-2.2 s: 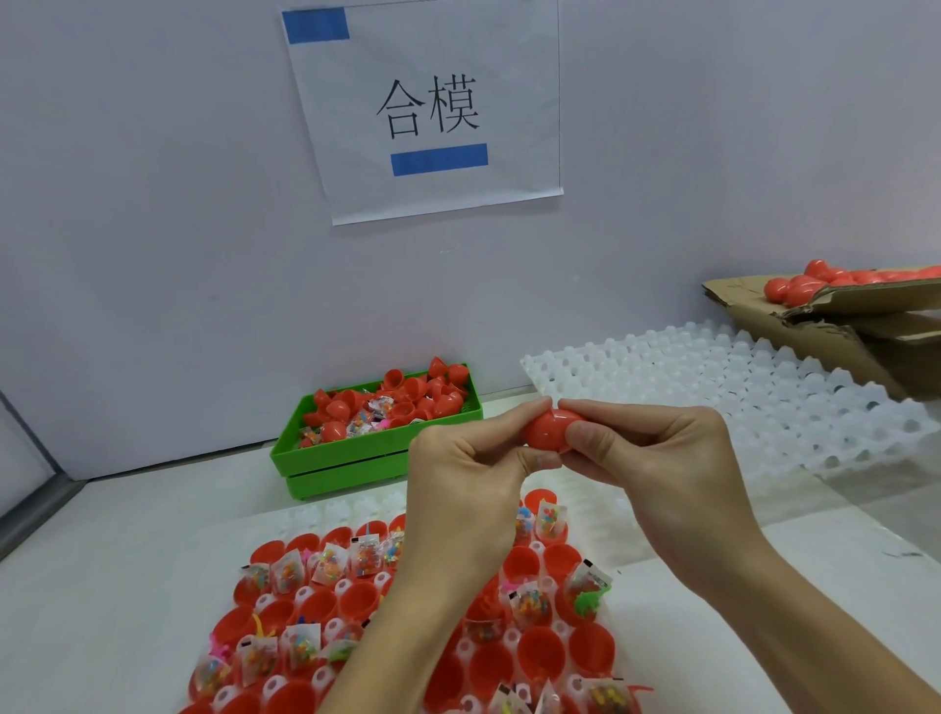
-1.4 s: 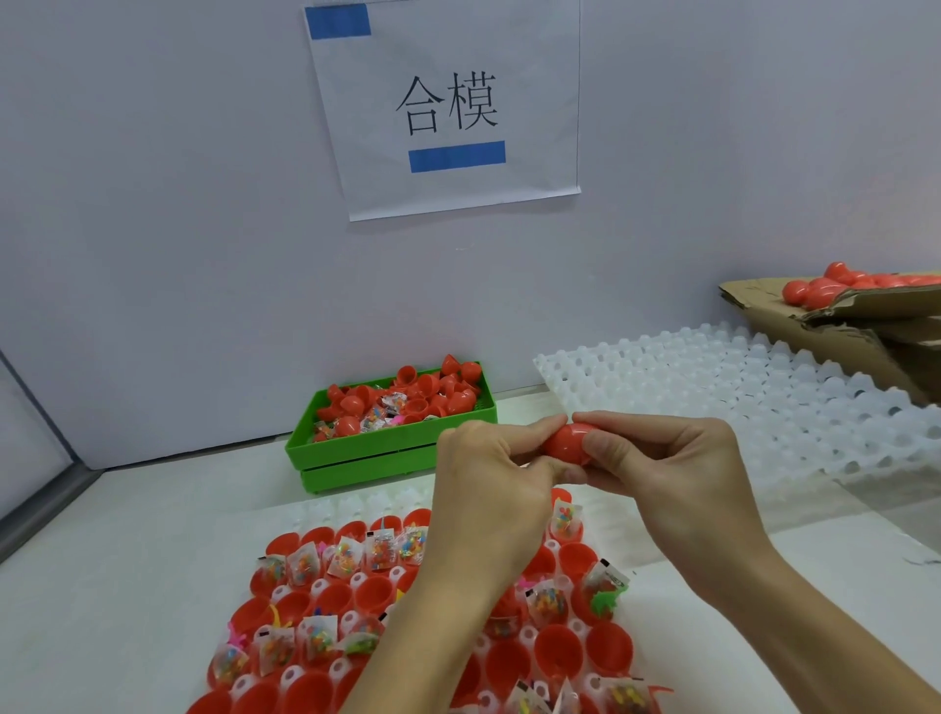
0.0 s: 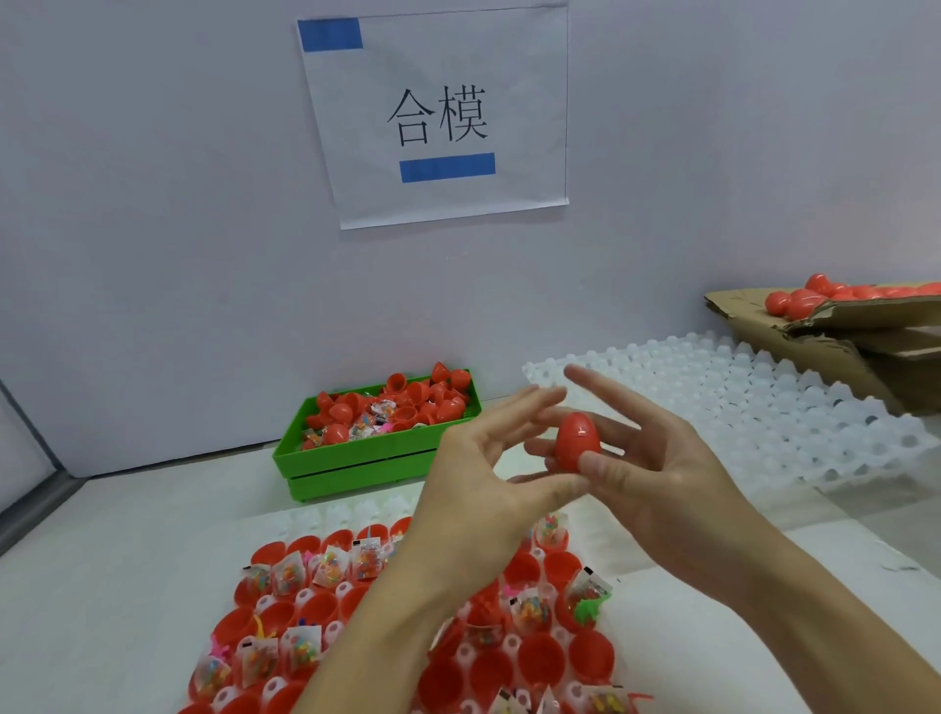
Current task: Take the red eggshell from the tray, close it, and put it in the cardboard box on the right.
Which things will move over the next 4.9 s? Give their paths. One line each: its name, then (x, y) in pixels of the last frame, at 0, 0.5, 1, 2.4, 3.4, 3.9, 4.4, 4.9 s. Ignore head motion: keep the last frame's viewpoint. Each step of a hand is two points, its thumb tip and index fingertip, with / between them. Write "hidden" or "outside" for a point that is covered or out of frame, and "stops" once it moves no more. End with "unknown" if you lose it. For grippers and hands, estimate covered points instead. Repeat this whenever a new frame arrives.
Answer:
red plastic eggshell: (576, 442) (570, 462) (536, 424) (440, 406) (373, 338) (383, 344) (371, 345) (412, 348)
left hand: (596, 482)/(580, 382) (589, 497)/(607, 406) (593, 460)/(545, 396) (449, 396)/(450, 388) (365, 347)/(368, 332) (372, 356)/(385, 335) (375, 364)/(374, 346) (345, 379)/(370, 353)
right hand: (566, 461)/(561, 369) (548, 502)/(562, 347) (574, 445)/(543, 411) (446, 409)/(441, 399) (388, 343)/(376, 325) (409, 346)/(383, 332) (387, 351)/(373, 328) (422, 351)/(411, 331)

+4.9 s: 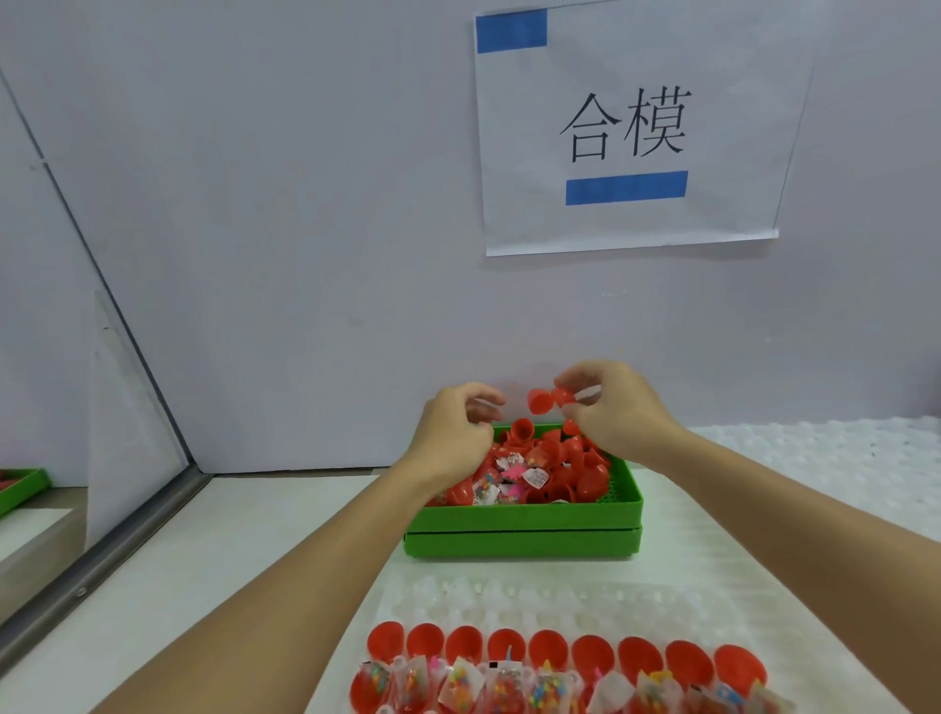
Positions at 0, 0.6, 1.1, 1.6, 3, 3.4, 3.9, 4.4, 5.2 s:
red plastic eggshell with toy packet: (751, 683) (751, 683) (751, 683) (751, 683) (754, 617) (727, 605) (727, 615) (738, 606) (737, 619)
left hand: (475, 429)/(506, 402) (608, 556)/(628, 553) (702, 632)/(716, 627) (756, 613)/(756, 604) outside/(727, 585) (768, 646)/(716, 594) (757, 634)/(713, 603) (767, 637)/(728, 601) (771, 651)/(735, 623)
right hand: (565, 405)/(552, 379) (714, 520)/(680, 525) (782, 631)/(748, 626) (713, 607)/(707, 611) (746, 562)/(763, 593) (751, 512)/(742, 538) (725, 619)/(718, 645) (760, 562)/(735, 578) (734, 612)/(721, 651)

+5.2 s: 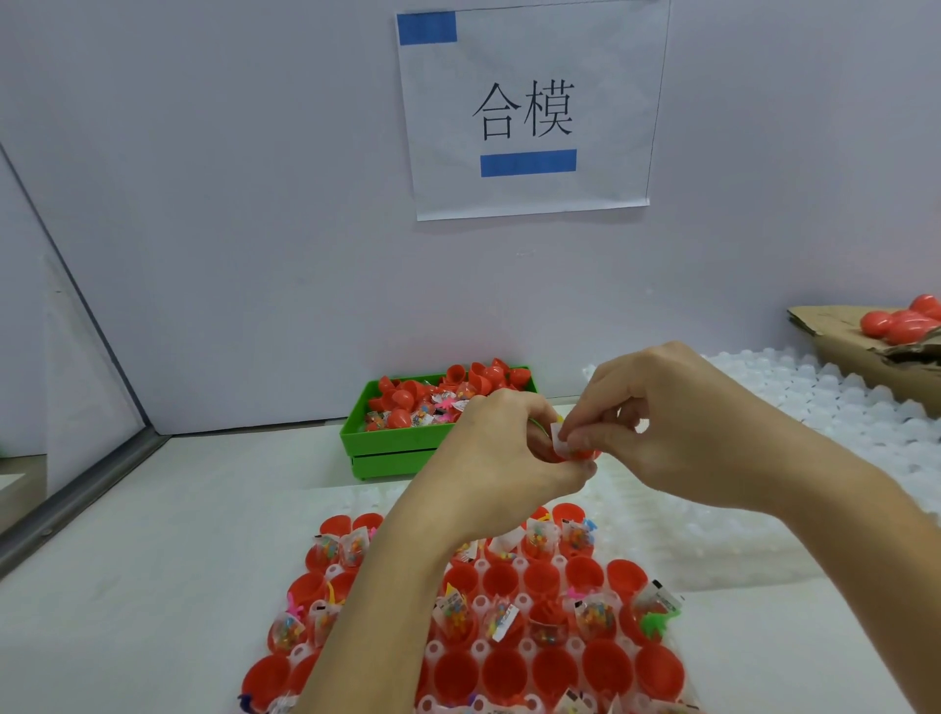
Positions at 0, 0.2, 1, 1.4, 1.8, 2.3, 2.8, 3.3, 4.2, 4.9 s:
red plastic eggshell with toy packet: (570, 440) (572, 439) (592, 421) (587, 437) (589, 438) (588, 402) (585, 401) (581, 404) (578, 377) (563, 374)
left hand: (592, 459)/(575, 450) (590, 458)/(580, 445) (600, 436)/(594, 426) (597, 470)/(591, 463) (596, 465)/(595, 451) (583, 415)/(588, 396) (575, 393)/(585, 395) (570, 391)/(574, 392) (590, 387)/(578, 351) (583, 388)/(570, 347)
right hand: (567, 434)/(551, 449) (562, 425)/(549, 433) (621, 371)/(589, 413) (615, 394)/(602, 404) (604, 433)/(581, 410) (615, 404)/(594, 380) (597, 403)/(586, 382) (587, 411)/(579, 386) (597, 373)/(579, 356) (574, 383)/(571, 345)

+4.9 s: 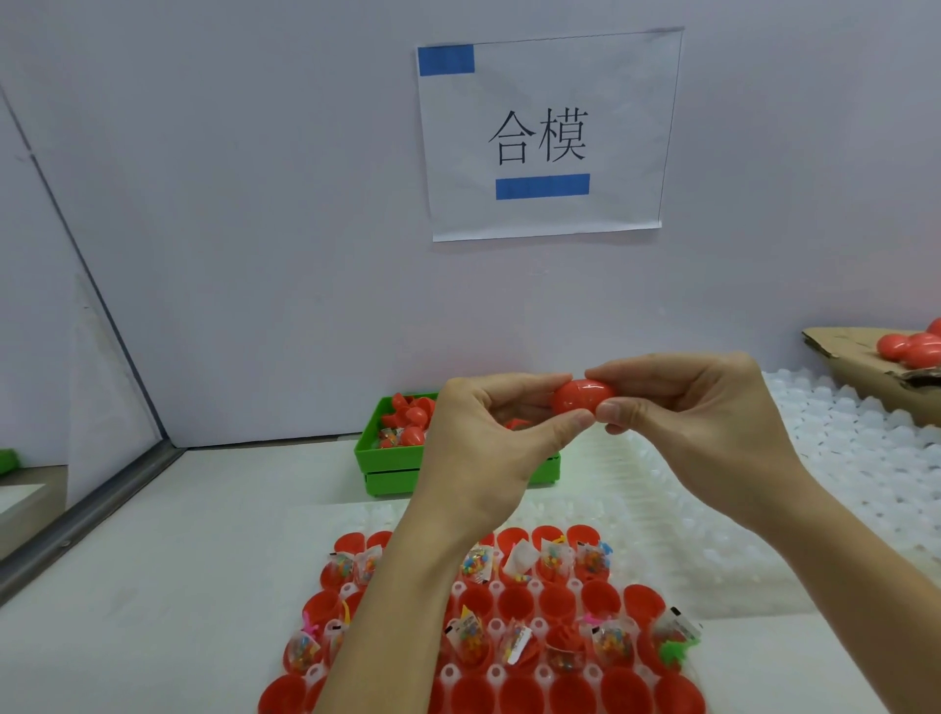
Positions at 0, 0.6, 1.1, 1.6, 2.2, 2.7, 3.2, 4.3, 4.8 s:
left hand: (602, 414)/(588, 372) (582, 414)/(587, 385) (586, 407)/(586, 375) (621, 442)/(592, 385) (580, 406)/(589, 385) (571, 409)/(585, 391) (581, 416)/(591, 390) (572, 407)/(584, 400) (587, 407)/(590, 396)
right hand: (592, 407)/(589, 370) (588, 414)/(588, 384) (591, 412)/(589, 383) (569, 409)/(550, 398) (583, 399)/(553, 389) (584, 401)/(550, 389) (584, 409)/(553, 389) (587, 409)/(587, 388) (588, 403)/(579, 386)

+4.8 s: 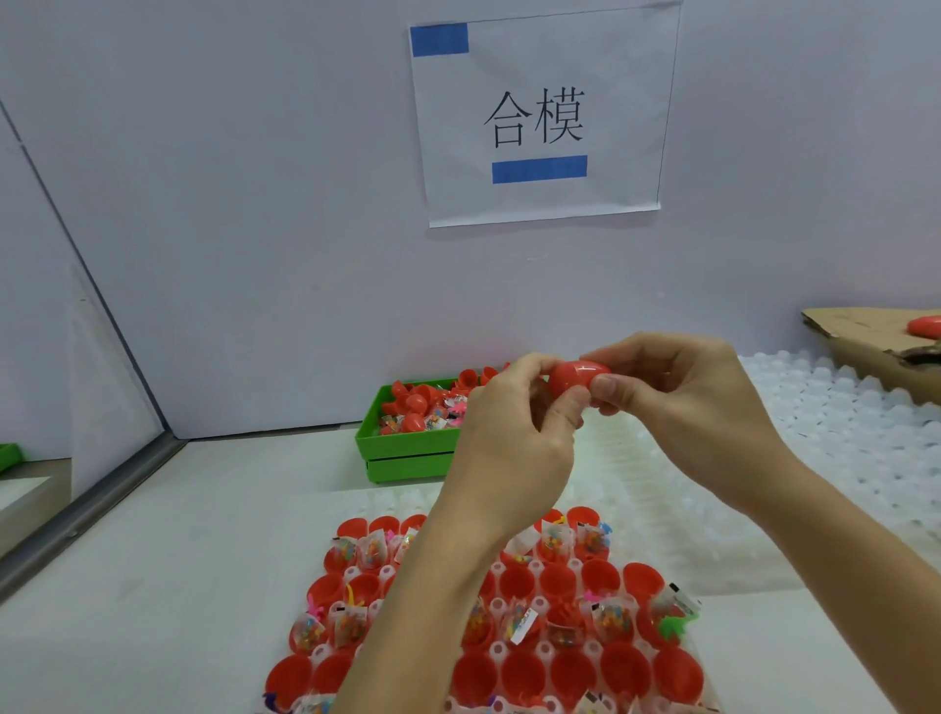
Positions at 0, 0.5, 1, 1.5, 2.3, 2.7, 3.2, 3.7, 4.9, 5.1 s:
red plastic eggshell with toy packet: (579, 381) (558, 383) (657, 340) hidden hidden hidden hidden hidden hidden hidden
red plastic eggshell with blue toy and packet: (588, 533) (588, 533) (588, 533) (588, 533) (588, 533) (588, 533) (592, 467) (564, 441) (579, 435) (581, 430)
left hand: (586, 388)/(588, 377) (571, 373)/(567, 390) (518, 338)/(549, 382) (536, 367)/(553, 412) (552, 468)/(550, 474) (552, 466)/(549, 469) (619, 526)/(573, 448) (571, 454)/(562, 440) (596, 444)/(585, 431) (590, 442)/(587, 416)
right hand: (586, 384)/(578, 367) (582, 402)/(571, 365) (672, 348)/(658, 352) (775, 364)/(763, 357) (586, 489)/(581, 495) (572, 502)/(568, 505) (610, 435)/(593, 451) (580, 398)/(574, 402) (572, 414)/(545, 399) (568, 412)/(552, 412)

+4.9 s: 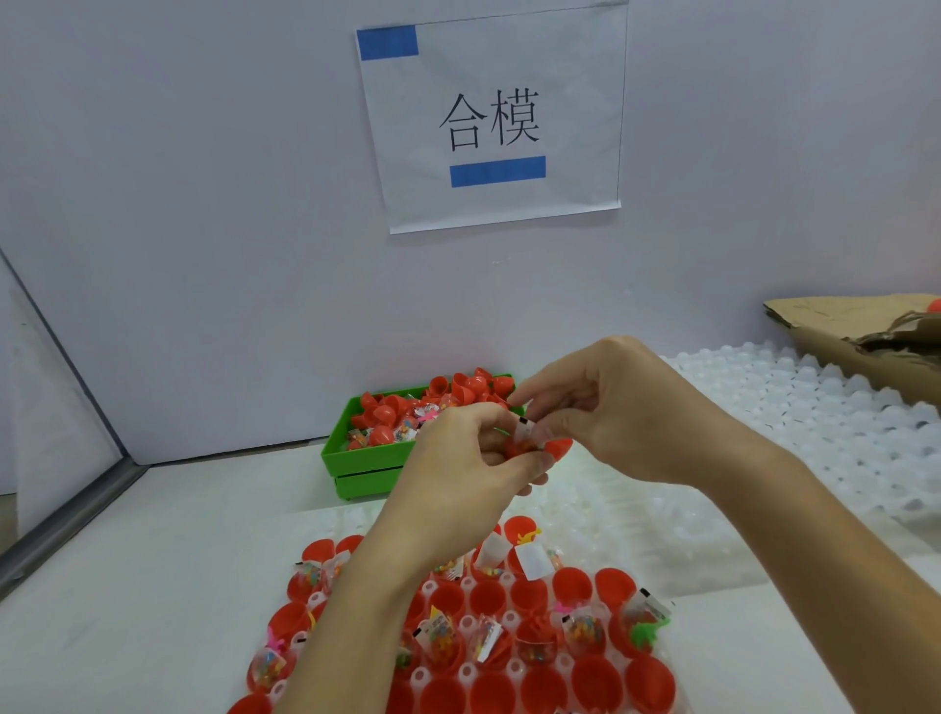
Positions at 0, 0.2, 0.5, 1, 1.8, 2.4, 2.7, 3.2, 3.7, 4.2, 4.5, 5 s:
red plastic eggshell with blue toy and packet: (538, 443) (540, 438) (538, 424) (522, 400) (522, 415) (526, 395) (529, 395) (523, 401) (525, 390) (518, 389) (511, 403) (512, 408)
left hand: (558, 450)/(548, 437) (553, 448)/(550, 422) (549, 430)/(530, 409) (515, 409)/(502, 397) (532, 433)/(516, 391) (533, 405)/(527, 383) (536, 408)/(528, 376) (533, 418)/(538, 406) (537, 408)/(522, 369) (526, 406)/(519, 354) (493, 417)/(511, 385) (513, 417)/(526, 405)
right hand: (533, 420)/(504, 407) (530, 418)/(512, 421) (524, 404)/(514, 403) (565, 362)/(536, 369) (544, 410)/(534, 394) (550, 394)/(541, 377) (549, 398)/(539, 378) (541, 403)/(528, 378) (542, 399)/(534, 374) (534, 396)/(511, 365) (533, 407)/(508, 387) (545, 409)/(506, 399)

